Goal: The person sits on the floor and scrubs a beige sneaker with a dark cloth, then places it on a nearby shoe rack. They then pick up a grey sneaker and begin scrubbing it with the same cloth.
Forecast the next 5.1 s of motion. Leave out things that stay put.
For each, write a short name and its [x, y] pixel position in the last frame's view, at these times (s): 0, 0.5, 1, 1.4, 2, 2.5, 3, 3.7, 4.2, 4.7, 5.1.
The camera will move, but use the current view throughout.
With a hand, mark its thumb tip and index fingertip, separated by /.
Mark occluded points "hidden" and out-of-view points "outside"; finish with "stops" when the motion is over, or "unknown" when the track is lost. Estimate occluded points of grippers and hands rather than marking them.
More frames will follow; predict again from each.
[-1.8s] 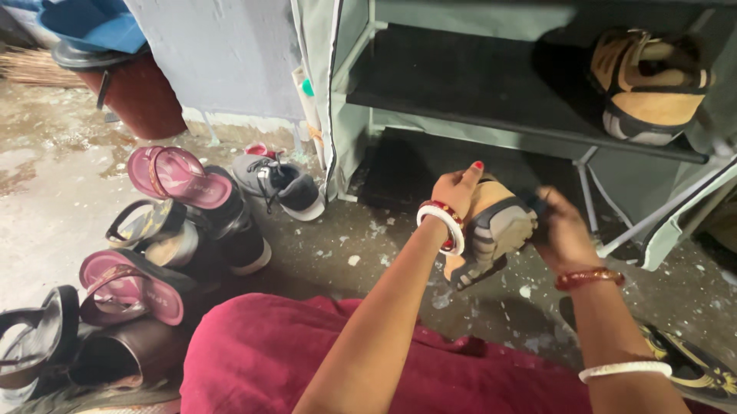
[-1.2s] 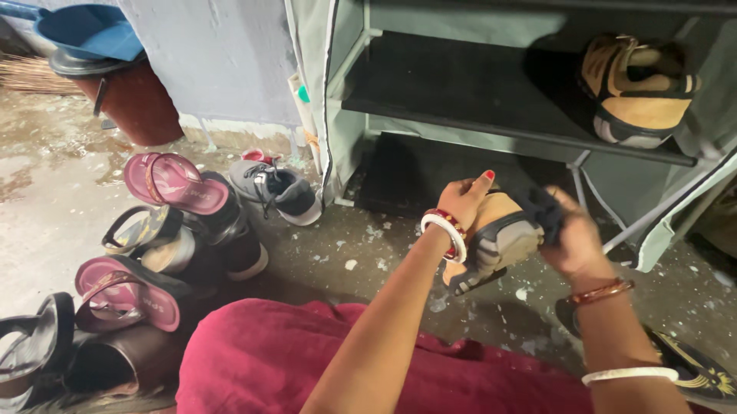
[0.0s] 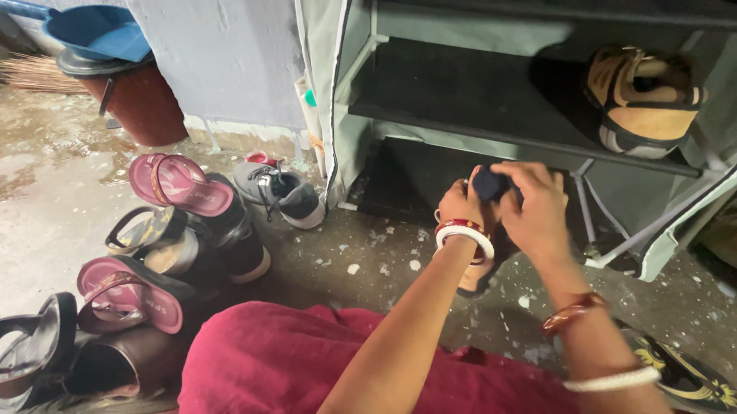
beige lace-up sneaker: [484, 236] [477, 235] [482, 222] [480, 226] [486, 223] [494, 223] [496, 230] [506, 241] [483, 233] [476, 228] [472, 222]
dark navy cloth: [491, 185] [489, 176] [515, 236] [508, 186] [524, 173] [513, 211] [503, 168] [515, 188] [478, 176] [490, 170] [514, 221]
left hand: [477, 169]/[474, 189] [467, 177]/[469, 176] [458, 173]/[452, 173] [471, 172]/[466, 170] [472, 175]/[462, 172] [483, 174]/[472, 170] [480, 173]/[482, 180] [493, 190]/[495, 214] [462, 177]/[462, 183] [476, 180]/[474, 184] [457, 175]/[452, 188]
right hand: [510, 196]/[498, 169] [497, 199]/[492, 173] [520, 245]/[533, 225] [505, 200]/[524, 182] [519, 196]/[534, 175] [512, 236]/[526, 212] [513, 176]/[518, 163] [531, 202]/[517, 179] [500, 187]/[489, 161] [496, 189]/[499, 163] [511, 233]/[524, 215]

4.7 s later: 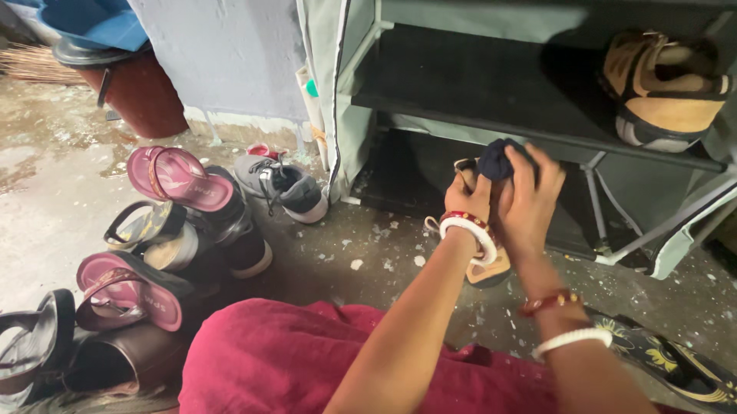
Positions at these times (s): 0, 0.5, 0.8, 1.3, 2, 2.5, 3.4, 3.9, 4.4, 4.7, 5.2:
beige lace-up sneaker: [484, 221] [480, 214] [484, 207] [486, 206] [483, 209] [488, 212] [514, 227] [544, 243] [515, 259] [483, 274] [477, 269]
dark navy cloth: [500, 160] [524, 214] [517, 239] [509, 244] [516, 258] [528, 248] [519, 158] [544, 196] [566, 229] [551, 225] [521, 239]
left hand: [484, 170]/[481, 174] [464, 165]/[459, 179] [470, 162]/[464, 166] [475, 163]/[467, 168] [472, 168]/[462, 176] [484, 169]/[473, 169] [529, 186]/[522, 187] [557, 222]/[553, 225] [514, 293]/[514, 268] [479, 291]/[487, 254] [473, 289]/[464, 228]
right hand: [506, 180]/[510, 153] [521, 226]/[535, 207] [516, 245]/[527, 234] [498, 241]/[517, 237] [516, 246]/[527, 251] [526, 239]/[546, 227] [535, 166]/[539, 141] [555, 191]/[549, 202] [574, 226]/[586, 208] [551, 224]/[553, 205] [535, 245]/[532, 228]

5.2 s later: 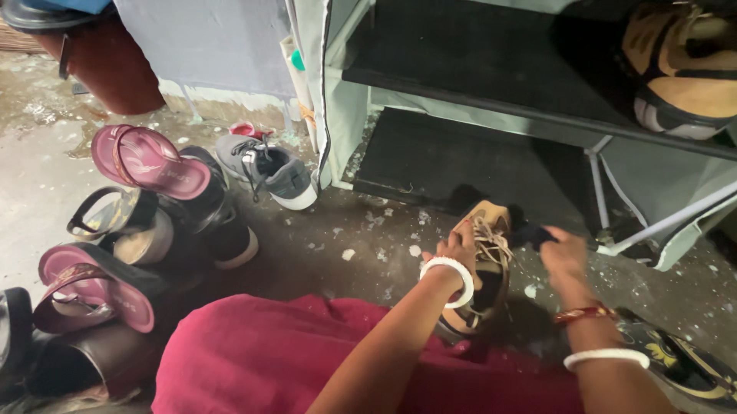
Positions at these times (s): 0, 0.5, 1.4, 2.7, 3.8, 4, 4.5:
dark navy cloth: [527, 233] [488, 221] [528, 218] [539, 230] [542, 262] [512, 227] [516, 251]
left hand: [476, 289]/[467, 222] [484, 283]/[474, 228] [484, 281]/[473, 227] [482, 275]/[475, 225] [474, 275]/[463, 229] [476, 279]/[456, 233] [473, 281]/[447, 242]
right hand: [542, 241]/[539, 223] [500, 231]/[491, 215] [547, 220]/[533, 205] [546, 230]/[546, 223] [547, 259]/[539, 246] [517, 234]/[511, 218] [526, 238]/[512, 234]

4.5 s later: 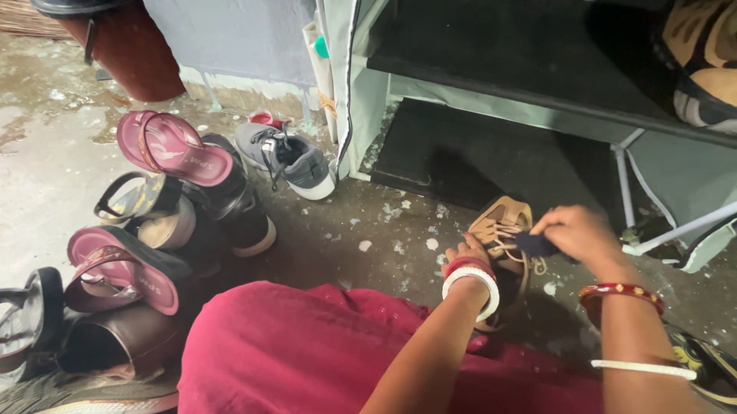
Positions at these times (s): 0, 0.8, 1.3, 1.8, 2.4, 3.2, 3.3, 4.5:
dark navy cloth: [537, 244] [463, 230] [557, 231] [540, 225] [479, 202] hidden hidden [551, 263]
left hand: [490, 274]/[465, 234] [488, 274]/[472, 247] [494, 279]/[495, 218] [496, 279]/[496, 221] [497, 264]/[496, 224] [494, 278]/[497, 219] [491, 279]/[494, 219] [522, 279]/[548, 223]
right hand: [547, 231]/[533, 227] [480, 229]/[460, 223] [577, 231]/[557, 218] [559, 228]/[536, 213] [488, 213]/[475, 203] [542, 243]/[547, 241] [539, 265]/[541, 263] [543, 260]/[540, 245]

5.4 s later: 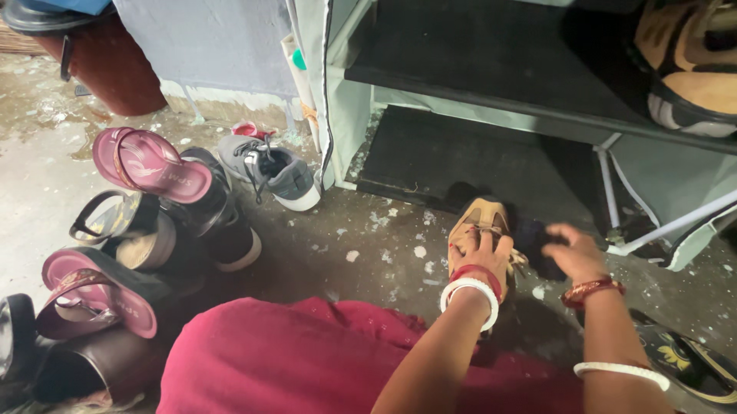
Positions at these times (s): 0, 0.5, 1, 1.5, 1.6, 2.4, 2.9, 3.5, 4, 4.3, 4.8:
dark navy cloth: [539, 248] [530, 264] [535, 248] [452, 230] [457, 234] [541, 274] [519, 258] [520, 263] [499, 253] [527, 263] [503, 272]
left hand: [497, 280]/[505, 240] [495, 283]/[496, 235] [494, 285]/[498, 234] [499, 271]/[493, 235] [501, 275]/[498, 236] [497, 272]/[496, 232] [486, 273]/[482, 219] [485, 275]/[482, 222] [482, 267]/[465, 211] [478, 278]/[460, 210] [477, 266]/[486, 229]
right hand: [542, 255]/[542, 236] [543, 264]/[542, 254] [546, 247]/[542, 232] [466, 228]/[448, 227] [467, 224]/[445, 226] [540, 263]/[532, 257] [525, 265]/[524, 249] [522, 280]/[521, 261] [500, 266]/[501, 245] [533, 270]/[526, 254] [510, 275]/[503, 262]

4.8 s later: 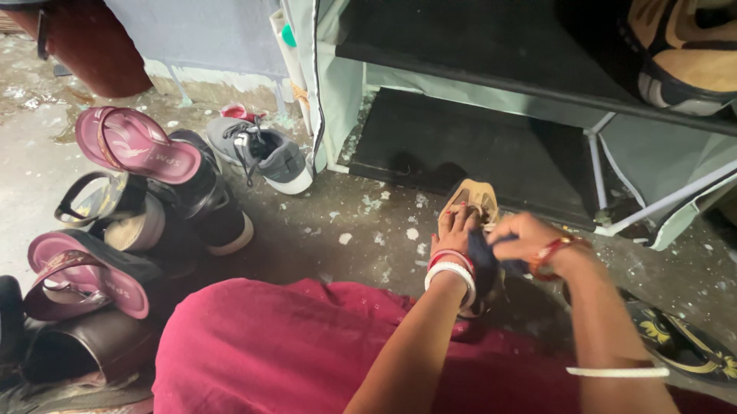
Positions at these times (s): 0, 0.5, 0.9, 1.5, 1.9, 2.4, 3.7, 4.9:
beige lace-up sneaker: [473, 246] [475, 247] [475, 243] [474, 245] [475, 247] [477, 249] [483, 248] [714, 160]
dark navy cloth: [489, 253] [485, 220] [515, 195] [523, 236] [443, 215] [481, 188] [523, 233] outside
left hand: [465, 249]/[473, 211] [463, 243]/[451, 202] [465, 255]/[473, 212] [468, 256]/[449, 210] [475, 256]/[455, 223] [474, 262]/[452, 214] [474, 267]/[459, 216] outside
right hand: [497, 255]/[490, 243] [493, 226]/[489, 211] [528, 201]/[525, 187] [538, 230]/[523, 217] [465, 215]/[446, 208] [494, 189]/[485, 181] [502, 260]/[526, 240] outside

